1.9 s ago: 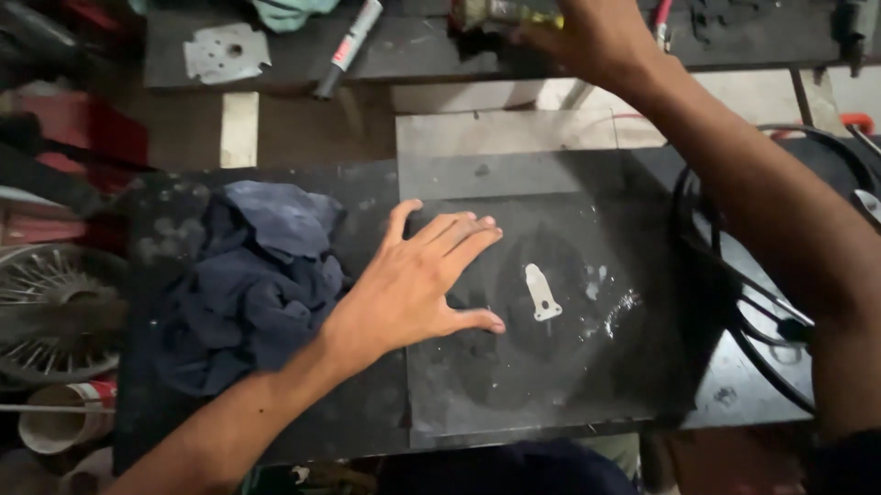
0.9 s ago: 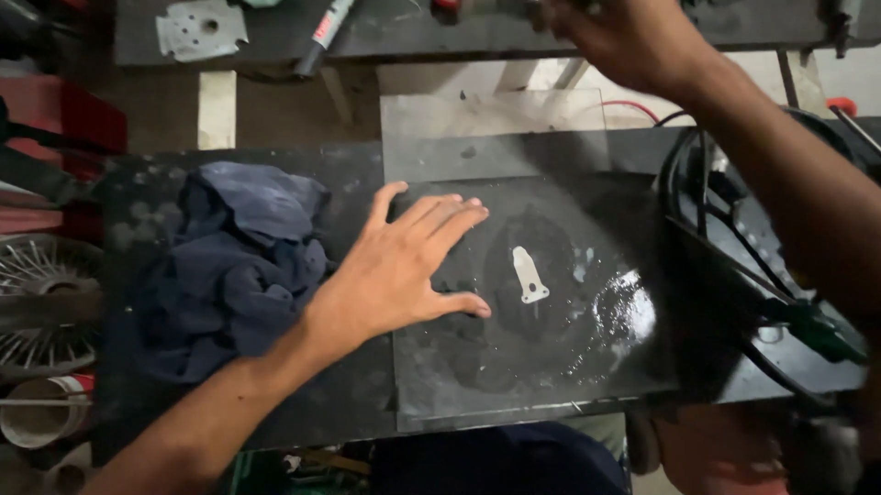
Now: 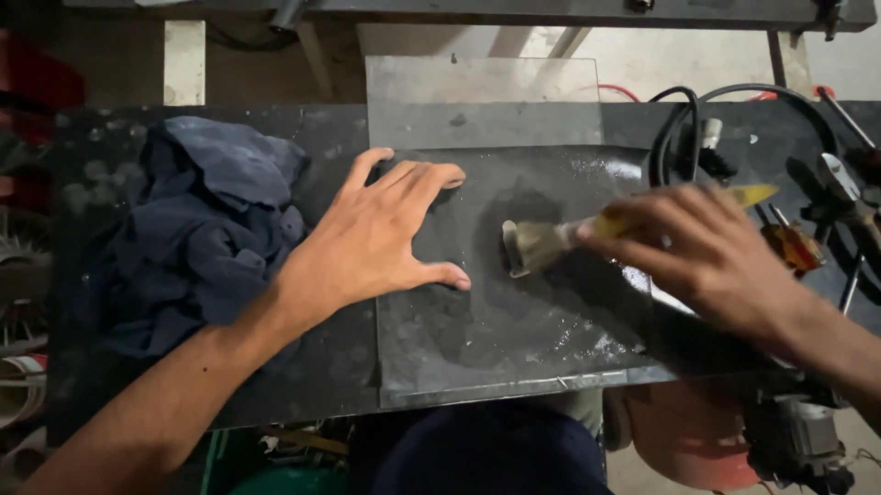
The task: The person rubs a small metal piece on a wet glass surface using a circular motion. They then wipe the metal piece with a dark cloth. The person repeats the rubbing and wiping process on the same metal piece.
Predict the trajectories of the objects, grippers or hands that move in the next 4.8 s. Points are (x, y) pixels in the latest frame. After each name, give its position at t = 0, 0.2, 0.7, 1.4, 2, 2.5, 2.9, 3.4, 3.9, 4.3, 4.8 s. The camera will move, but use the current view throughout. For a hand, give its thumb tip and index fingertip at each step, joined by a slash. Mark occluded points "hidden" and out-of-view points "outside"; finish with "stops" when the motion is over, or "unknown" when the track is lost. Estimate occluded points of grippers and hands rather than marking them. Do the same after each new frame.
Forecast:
small flat metal piece: (513, 249) (513, 249) (513, 249) (513, 249) (513, 249) (513, 249) (511, 246) (510, 231) stops
yellow-handled paintbrush: (613, 226) (627, 209) (582, 193) (569, 85) outside outside hidden hidden hidden hidden hidden
right hand: (634, 275)/(587, 231) (684, 246)/(594, 216) (590, 196)/(547, 222) (601, 70)/(568, 61) outside unknown

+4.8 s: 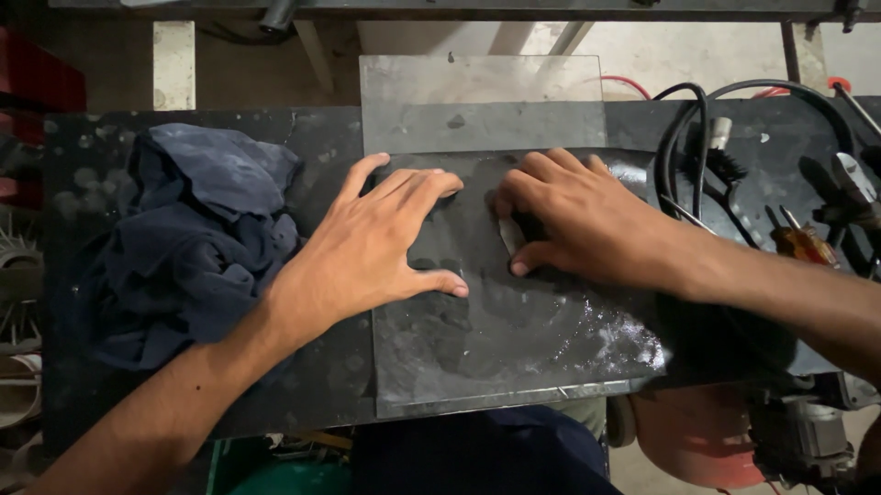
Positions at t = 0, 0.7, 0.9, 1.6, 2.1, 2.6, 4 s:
small flat metal piece: (511, 237) (549, 226) (551, 243) (531, 253) (513, 264) (538, 253) (521, 248)
right hand: (517, 269)/(508, 215) (564, 217)/(562, 193) (563, 221)/(561, 199) (571, 350)/(524, 272) (553, 375)/(513, 275) (565, 354)/(528, 261) (557, 360)/(518, 269)

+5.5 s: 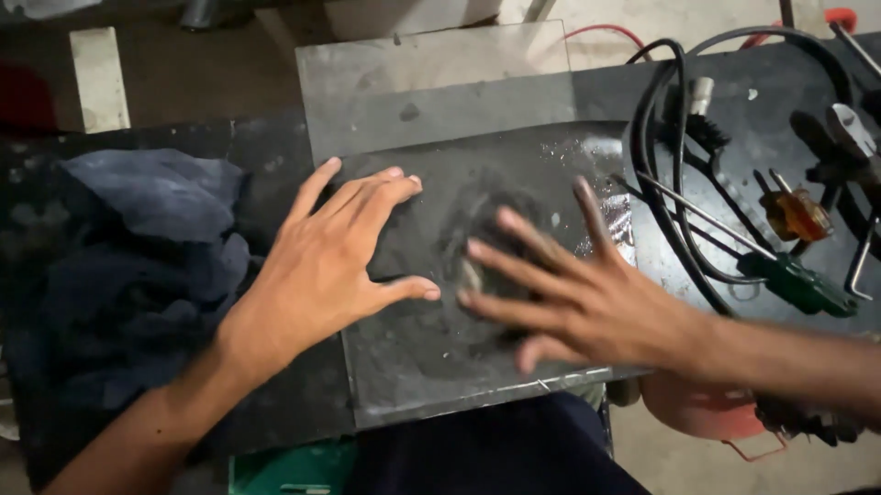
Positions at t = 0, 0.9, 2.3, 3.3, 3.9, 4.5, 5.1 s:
small flat metal piece: (471, 276) (517, 220) (450, 259) (410, 345) (410, 318) (421, 330) (444, 279)
left hand: (437, 299)/(413, 195) (436, 298)/(413, 192) (405, 376)/(391, 162) (383, 365)/(397, 174) (385, 364)/(395, 177) (384, 367)/(397, 184) (385, 368)/(400, 185)
right hand: (511, 356)/(467, 278) (540, 335)/(490, 247) (483, 359)/(423, 287) (477, 439)/(405, 369) (482, 423)/(401, 347) (495, 429)/(413, 362) (504, 378)/(435, 307)

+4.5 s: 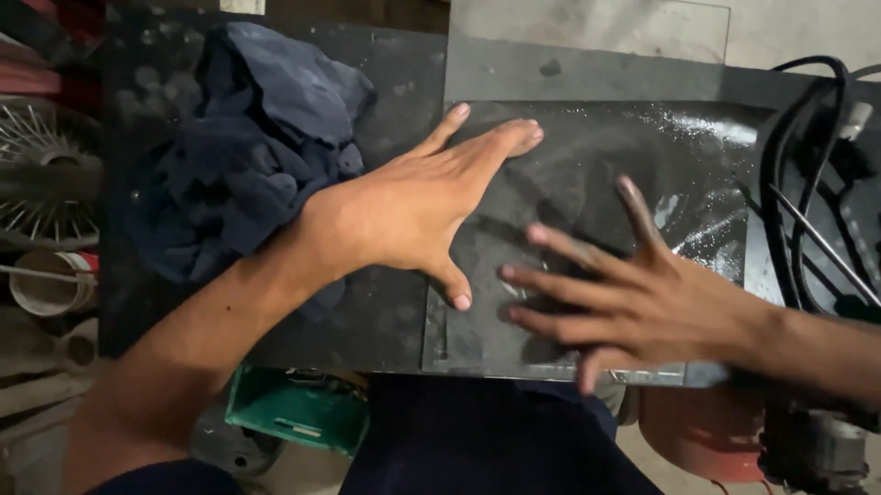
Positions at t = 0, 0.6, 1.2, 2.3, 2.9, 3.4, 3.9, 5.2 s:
small flat metal piece: (512, 290) (551, 245) (571, 212) (684, 102) (727, 230) (696, 187) (719, 169) (722, 176)
left hand: (459, 320)/(531, 135) (460, 321)/(534, 137) (463, 319)/(540, 127) (466, 318)/(545, 122) (679, 234)/(675, 185) (706, 167)/(682, 183) (785, 120)/(711, 162) (777, 150)/(708, 188)
right hand: (566, 405)/(500, 320) (587, 357)/(537, 269) (597, 254)/(613, 221) (659, 105)/(721, 78) (712, 260)/(758, 266) (707, 222)/(676, 226) (724, 198)/(678, 215) (744, 171)/(677, 223)

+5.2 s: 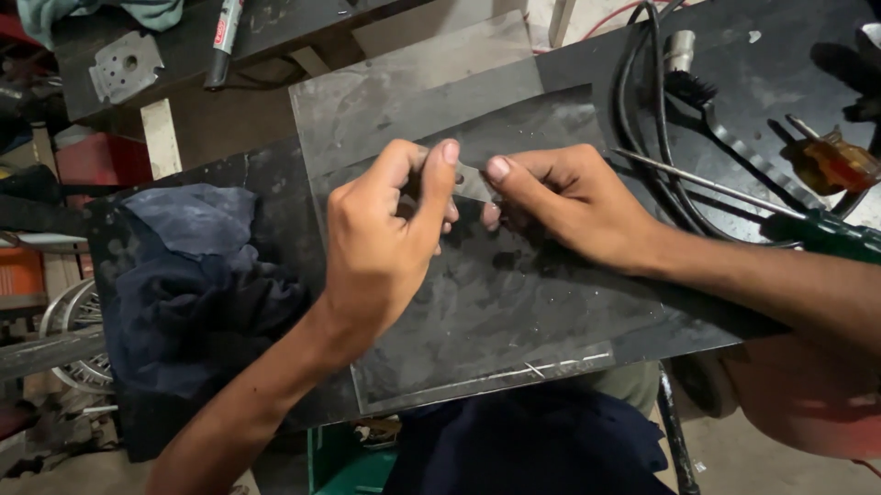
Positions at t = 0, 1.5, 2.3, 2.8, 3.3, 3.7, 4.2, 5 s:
small flat metal piece: (472, 183) (220, 235) (135, 286) (86, 316) (96, 316) (101, 316) (99, 320) (97, 327)
dark blue cloth: (204, 289) (210, 289) (239, 284) (232, 258) (243, 299) (246, 300) (232, 312) (231, 320)
left hand: (453, 160)/(441, 204) (57, 387)/(60, 357) (19, 362)/(53, 315) (80, 345)/(112, 369) (49, 348)/(96, 354) (81, 357)/(64, 332) (60, 319)/(42, 317) (60, 357)/(65, 346)
right hand: (490, 171)/(486, 227) (241, 259)/(254, 268) (207, 259)/(122, 241) (109, 188)/(146, 200) (100, 295)/(106, 304) (115, 324)/(79, 308) (97, 328)/(74, 313) (105, 330)/(106, 340)

